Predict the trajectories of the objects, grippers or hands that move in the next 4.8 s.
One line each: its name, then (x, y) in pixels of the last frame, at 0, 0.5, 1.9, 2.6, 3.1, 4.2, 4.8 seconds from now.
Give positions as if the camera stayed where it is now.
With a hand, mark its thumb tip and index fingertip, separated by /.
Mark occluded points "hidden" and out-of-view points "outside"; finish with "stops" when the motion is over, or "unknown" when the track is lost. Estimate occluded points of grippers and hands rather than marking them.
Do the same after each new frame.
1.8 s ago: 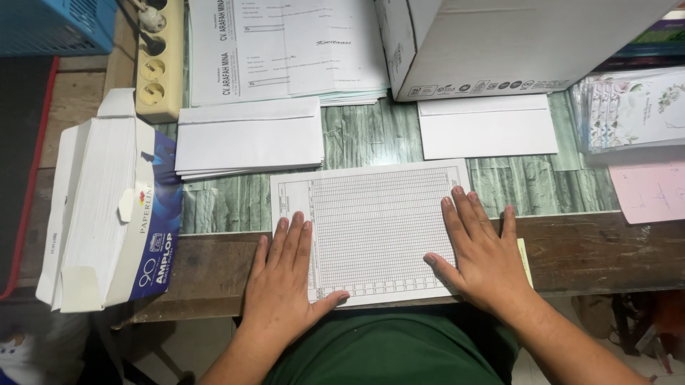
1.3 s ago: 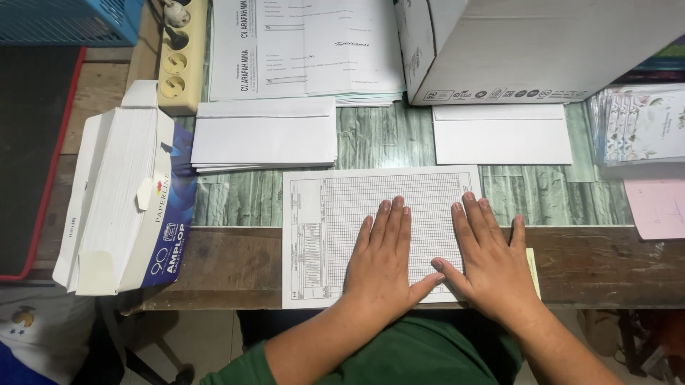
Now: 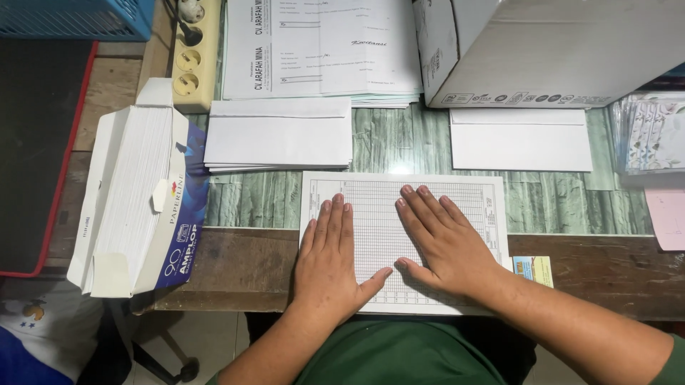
grid-printed paper sheet: (402, 243) (413, 242) (407, 247) (388, 246) (331, 17) (323, 31) (322, 31)
left hand: (390, 268)/(348, 204) (391, 269)/(348, 203) (355, 328)/(373, 270) (277, 235)/(288, 216) (126, 2)/outside (281, 94)/(279, 69) (301, 95)/(277, 81)
right hand: (397, 263)/(397, 202) (462, 242)/(478, 184) (456, 330)/(440, 268) (510, 252)/(491, 226) outside (388, 80)/(374, 68) (377, 106)/(364, 80)

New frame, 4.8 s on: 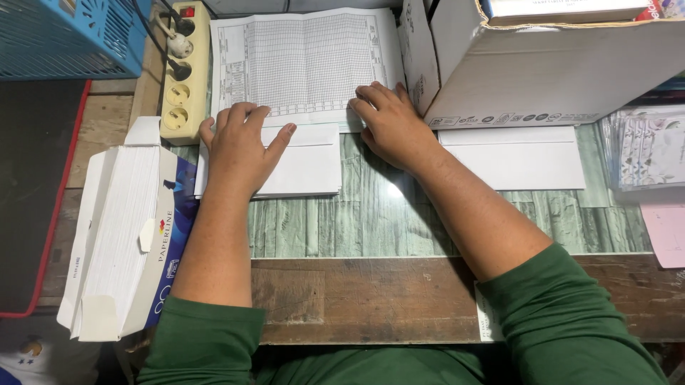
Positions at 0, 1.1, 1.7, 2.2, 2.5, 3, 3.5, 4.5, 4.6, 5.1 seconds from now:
white envelope: (511, 159) (520, 158) (507, 130) (457, 196) (402, 148) (397, 148) (392, 148) (444, 130) (446, 130) (428, 135)
creased printed form: hidden hidden hidden hidden hidden hidden hidden (326, 149) (334, 162) (323, 197)
left hand: (289, 126)/(266, 112) (321, 151)/(322, 151) (328, 156)/(326, 159) (308, 141)/(348, 154) (354, 169)/(355, 142) (327, 156)/(340, 144) (343, 165)/(346, 141) (299, 142)/(313, 137) (305, 147)/(326, 140) (324, 166)/(336, 176)
right hand: (367, 131)/(353, 106) (487, 180)/(478, 162) (520, 144)/(497, 114) (417, 277)/(417, 282) (377, 230)/(381, 233) (411, 170)/(445, 103) (414, 169)/(426, 124) (463, 136)/(483, 107) (464, 134)/(485, 105) (441, 145)/(473, 98)

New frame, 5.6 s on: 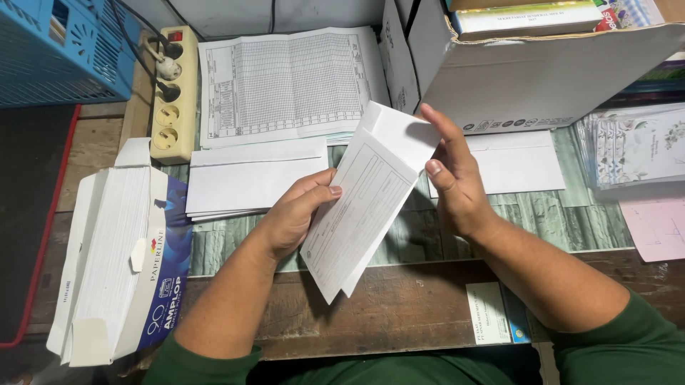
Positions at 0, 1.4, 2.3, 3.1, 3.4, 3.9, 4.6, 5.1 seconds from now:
white envelope: (398, 160) (378, 254) (364, 271) (411, 236) (442, 220) (413, 157) (257, 173) (259, 172)
creased printed form: (356, 214) (337, 241) (343, 236) (347, 230) (351, 226) (373, 307) (354, 319) (358, 295)
left hand: (340, 187)/(354, 192) (345, 215)/(367, 230) (346, 213)/(370, 218) (343, 203)/(360, 210) (342, 200)/(366, 195) (379, 281)/(392, 290) (372, 296)/(371, 300) (358, 281)/(372, 272)
right hand: (434, 164)/(428, 106) (440, 277)/(385, 210) (407, 296)/(359, 201) (448, 276)/(418, 208) (487, 255)/(443, 189) (437, 220)/(426, 151) (276, 214)/(255, 160) (275, 192)/(259, 130)

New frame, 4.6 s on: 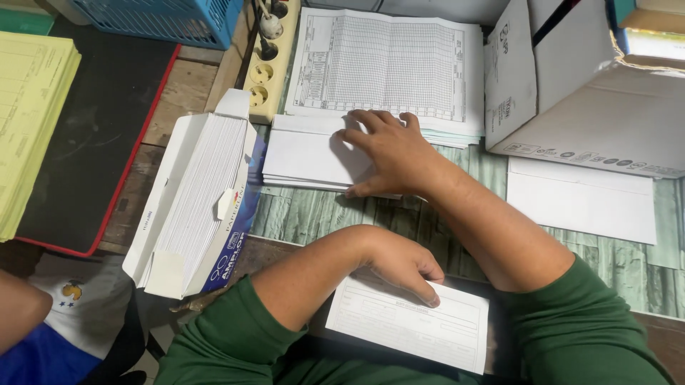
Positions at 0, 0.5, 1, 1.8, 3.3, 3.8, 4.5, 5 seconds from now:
creased printed form: (409, 319) (423, 297) (468, 197) (464, 183) (452, 290) (463, 303) (481, 305) (473, 301)
left hand: (435, 302)/(428, 305) (429, 283)/(438, 278) (452, 204)/(450, 183) (446, 180)/(452, 170) (375, 274)/(362, 222) (420, 306)/(433, 247) (473, 332)/(437, 245) (480, 332)/(443, 248)
right hand: (351, 195)/(342, 137) (378, 176)/(376, 109) (536, 191)/(548, 109) (490, 198)/(469, 161) (529, 308)/(557, 230) (535, 314)/(519, 261) (538, 334)/(549, 255) (533, 327)/(524, 254)

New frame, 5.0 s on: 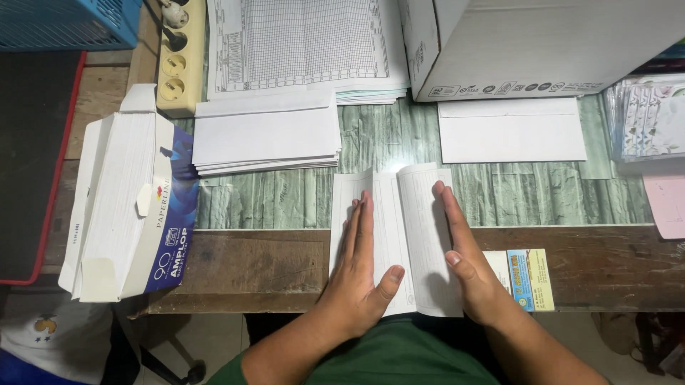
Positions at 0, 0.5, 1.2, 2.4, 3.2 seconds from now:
left hand: (401, 267)/(367, 198) (402, 276)/(360, 207) (393, 277)/(353, 208) (365, 270)/(294, 206) (364, 258)/(324, 189)
right hand: (451, 253)/(445, 188) (415, 264)/(426, 203) (406, 267)/(432, 205) (426, 268)/(461, 207) (426, 268)/(457, 205)

